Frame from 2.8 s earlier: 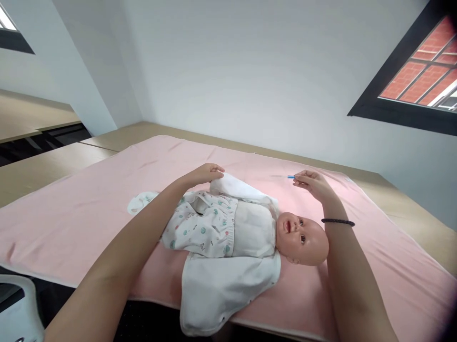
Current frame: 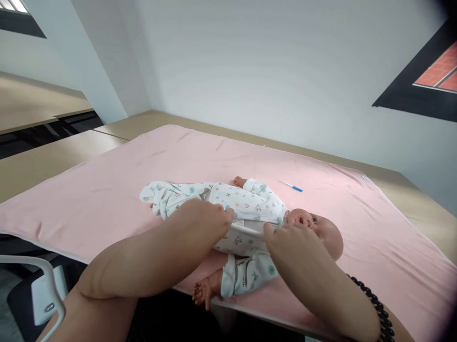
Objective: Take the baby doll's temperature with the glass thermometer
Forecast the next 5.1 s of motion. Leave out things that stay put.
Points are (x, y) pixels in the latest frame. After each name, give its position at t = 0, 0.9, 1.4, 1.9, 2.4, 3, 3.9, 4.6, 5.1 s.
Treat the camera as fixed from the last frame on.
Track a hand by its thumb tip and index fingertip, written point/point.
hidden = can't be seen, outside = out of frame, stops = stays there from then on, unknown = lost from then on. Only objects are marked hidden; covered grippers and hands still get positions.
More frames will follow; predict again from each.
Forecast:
white patterned baby shirt: (250, 223) (246, 225) (245, 225) (246, 224) (246, 224) (246, 232) (245, 237) stops
left hand: (223, 232)/(224, 238) (217, 199)/(216, 198) (193, 194)/(208, 187) (197, 188)/(204, 181) (242, 181)/(242, 185) (268, 209)/(269, 219) (273, 223)/(275, 223) (274, 226)/(277, 221) (277, 229)/(275, 221)

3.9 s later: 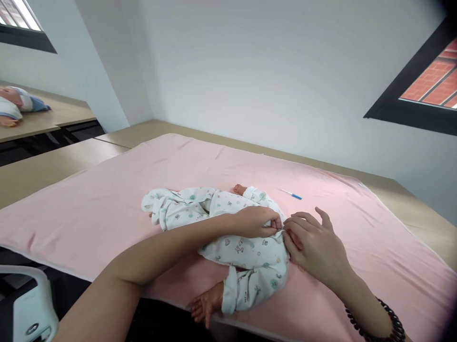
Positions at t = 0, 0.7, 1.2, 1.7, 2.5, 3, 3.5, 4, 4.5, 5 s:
white patterned baby shirt: (246, 247) (246, 246) (245, 246) (245, 247) (244, 247) (245, 244) (243, 242) (240, 242) (240, 239) (240, 237)
left hand: (275, 232)/(277, 232) (276, 235)/(279, 230) (279, 238)/(277, 230) (275, 237)/(276, 231) (274, 235)/(281, 228) (275, 236)/(282, 225) (270, 224)/(276, 222) (254, 225)/(260, 230) (254, 224)/(258, 230) (257, 220)/(258, 231)
right hand: (288, 231)/(287, 236) (287, 230)/(287, 236) (287, 230)/(285, 234) (288, 232)/(286, 235) (289, 230)/(287, 234) (288, 229)/(286, 232) (284, 240)/(281, 234) (260, 258)/(257, 240) (259, 258)/(258, 234) (258, 256)/(259, 230)

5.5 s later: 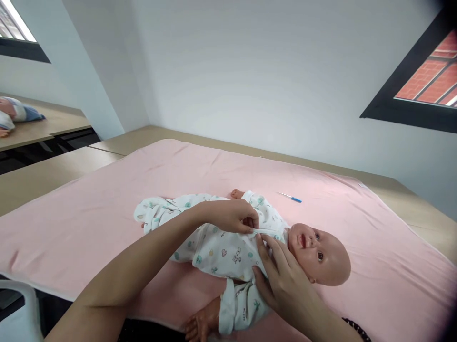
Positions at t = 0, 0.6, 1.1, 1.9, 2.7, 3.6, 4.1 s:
white patterned baby shirt: (237, 247) (237, 247) (237, 248) (237, 245) (235, 241) (242, 232) (242, 233)
left hand: (252, 232)/(253, 236) (251, 230)/(252, 233) (254, 233)/(253, 234) (247, 227)/(237, 228) (225, 231)/(232, 235) (227, 233)/(226, 232) (224, 229)/(225, 231)
right hand: (257, 265)/(257, 238) (257, 265)/(258, 239) (259, 266)/(255, 238) (257, 266)/(254, 238) (234, 274)/(229, 246) (235, 272)/(233, 243) (235, 272)/(232, 241)

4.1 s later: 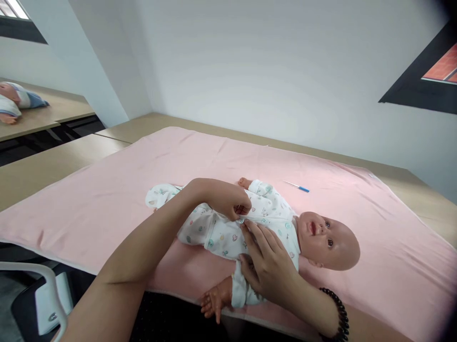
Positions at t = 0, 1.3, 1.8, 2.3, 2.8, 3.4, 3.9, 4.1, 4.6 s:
left hand: (234, 216)/(235, 218) (224, 215)/(229, 211) (223, 214)/(223, 209) (224, 213)/(223, 207) (223, 214)/(225, 208) stops
right hand: (244, 255)/(241, 227) (245, 255)/(241, 228) (243, 272)/(231, 253) (237, 282)/(229, 261) (237, 280)/(230, 263) (239, 277)/(231, 261) (241, 276)/(233, 259) (241, 273)/(234, 250) (241, 281)/(231, 261)

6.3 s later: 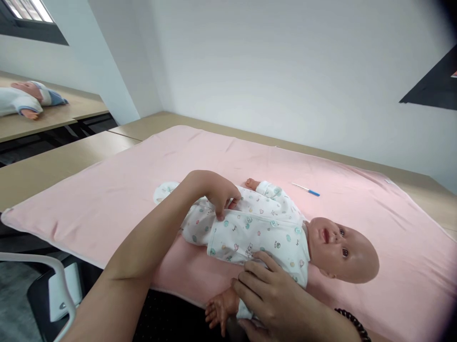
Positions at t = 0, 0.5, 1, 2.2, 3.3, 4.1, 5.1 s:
right hand: (240, 321)/(237, 297) (233, 314)/(231, 289) (240, 306)/(231, 290) (244, 294)/(238, 290) (241, 305)/(243, 294) (236, 303)/(235, 283) (237, 293)/(232, 274)

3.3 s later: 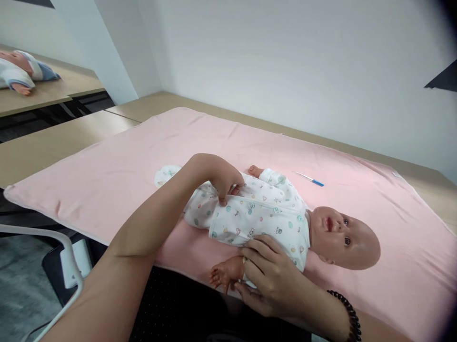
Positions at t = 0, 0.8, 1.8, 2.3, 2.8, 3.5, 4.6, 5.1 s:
left hand: (223, 208)/(230, 198) (224, 207)/(230, 199) (223, 208)/(230, 199) (224, 206)/(230, 199) (206, 89)/(218, 80) (156, 97)/(167, 113) (160, 99)/(170, 110) (160, 100)/(170, 109)
right hand: (241, 285)/(242, 275) (236, 283)/(234, 265) (237, 274)/(233, 257) (239, 271)/(233, 252) (240, 270)/(232, 253) (237, 276)/(233, 255) (246, 267)/(235, 256) (228, 283)/(235, 257)

